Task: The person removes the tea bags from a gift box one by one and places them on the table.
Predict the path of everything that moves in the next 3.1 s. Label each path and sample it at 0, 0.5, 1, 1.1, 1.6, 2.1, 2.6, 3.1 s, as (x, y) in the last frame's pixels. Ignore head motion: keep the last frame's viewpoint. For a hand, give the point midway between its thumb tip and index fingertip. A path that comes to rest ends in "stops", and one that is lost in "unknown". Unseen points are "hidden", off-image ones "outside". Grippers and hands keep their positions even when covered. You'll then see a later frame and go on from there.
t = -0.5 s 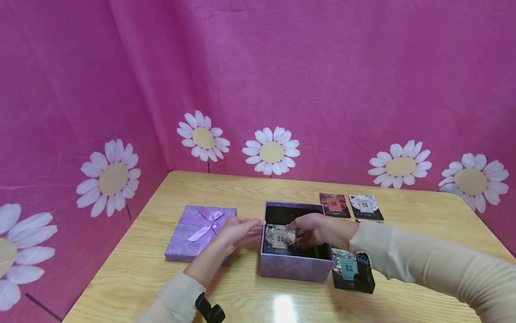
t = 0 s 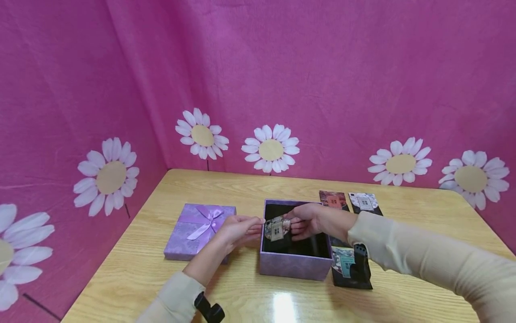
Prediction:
beige and black floral tea bag: (277, 232) (273, 232) (273, 230) (274, 229) (284, 230) (293, 225) (299, 221) (309, 216)
right hand: (287, 217) (278, 214) (278, 222) (280, 221) (290, 224) (301, 218) (306, 215) (316, 209)

